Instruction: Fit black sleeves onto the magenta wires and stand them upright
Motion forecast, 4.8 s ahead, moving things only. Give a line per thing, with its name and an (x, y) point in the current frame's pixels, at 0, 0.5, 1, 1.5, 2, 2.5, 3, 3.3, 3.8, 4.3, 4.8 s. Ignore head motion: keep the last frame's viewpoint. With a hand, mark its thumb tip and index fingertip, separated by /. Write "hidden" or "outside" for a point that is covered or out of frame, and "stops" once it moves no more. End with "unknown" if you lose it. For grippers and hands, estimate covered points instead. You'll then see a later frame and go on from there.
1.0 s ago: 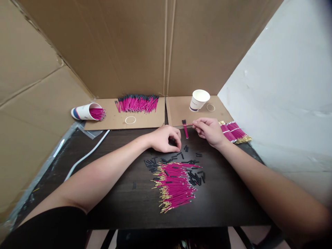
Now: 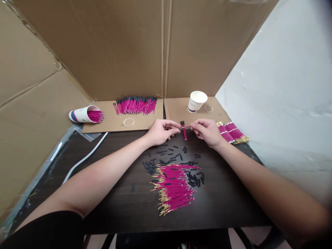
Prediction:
small black sleeve: hidden hidden hidden hidden hidden hidden hidden hidden hidden (182, 155) (181, 128)
left hand: (180, 131)/(181, 128) (179, 130)/(182, 128) (179, 131)/(182, 130) (179, 132)/(182, 131) (180, 132)/(182, 130) (180, 131)/(181, 131) (180, 133)/(179, 136) (179, 144)/(180, 143) (182, 160)/(183, 156) (182, 156)/(181, 157) (181, 129)/(180, 130)

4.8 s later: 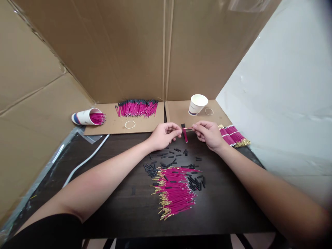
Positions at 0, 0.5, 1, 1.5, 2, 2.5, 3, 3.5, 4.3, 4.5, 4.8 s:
magenta wire with gold terminal: (190, 129) (189, 130) (188, 130) (186, 130) (186, 130) (186, 129) (187, 129) (186, 130) (186, 130) (187, 131) (186, 135)
left hand: (182, 132)/(181, 133) (180, 131)/(182, 130) (181, 132)/(183, 131) (181, 132)/(183, 131) (181, 132)/(183, 132) (178, 128)/(180, 128) (179, 134)/(179, 132) (179, 134)/(179, 133) (180, 135)/(180, 134) (180, 143)/(182, 141) (180, 150)/(182, 148)
right hand: (192, 125)/(194, 131) (189, 126)/(192, 132) (187, 128)/(191, 134) (186, 129)/(189, 135) (186, 129)/(188, 135) (189, 127)/(190, 129) (193, 126)/(195, 130) (190, 130)/(193, 135) (189, 132)/(188, 134) (190, 132)/(189, 134) (187, 143)/(192, 144)

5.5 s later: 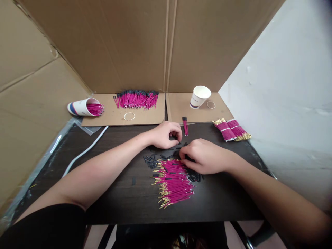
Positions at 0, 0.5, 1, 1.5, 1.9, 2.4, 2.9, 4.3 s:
magenta wire with gold terminal: (182, 161) (197, 142) (190, 126) (189, 147) (199, 149) (191, 152) (188, 123) (188, 122)
small black sleeve: hidden hidden hidden hidden hidden hidden (185, 158) (181, 120)
left hand: (176, 142)/(179, 144) (176, 143)/(179, 142) (178, 144)/(179, 146) (179, 154)/(177, 153) (180, 149)/(184, 149) (180, 152)/(183, 153) (185, 160)/(186, 158) (180, 120)/(179, 122)
right hand: (187, 161)/(188, 164) (189, 135)/(193, 138) (188, 131)/(187, 128) (188, 153)/(185, 150) (198, 154)/(197, 151) (191, 157)/(189, 154) (188, 125)/(187, 124) (187, 123)/(189, 124)

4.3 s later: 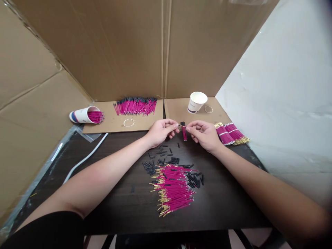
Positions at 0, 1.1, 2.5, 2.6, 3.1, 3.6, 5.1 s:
left hand: (178, 125)/(177, 127) (180, 128)/(180, 130) (180, 127)/(180, 132) (180, 127)/(179, 132) (180, 127)/(179, 132) (178, 126)/(178, 129) (181, 133)/(180, 134)

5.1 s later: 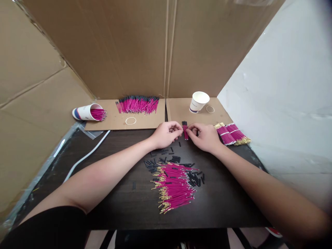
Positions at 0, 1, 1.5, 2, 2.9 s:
magenta wire with gold terminal: hidden hidden (180, 167) (193, 143) (190, 126)
small black sleeve: hidden hidden hidden (181, 145) (182, 127)
left hand: (183, 132)/(182, 133) (181, 145)/(181, 147) (181, 145)/(181, 148) (182, 148)/(182, 149) (181, 129)/(182, 128)
right hand: (188, 131)/(189, 133) (184, 170)/(188, 169) (185, 167)/(188, 170) (190, 138)/(193, 143) (192, 124)/(192, 127)

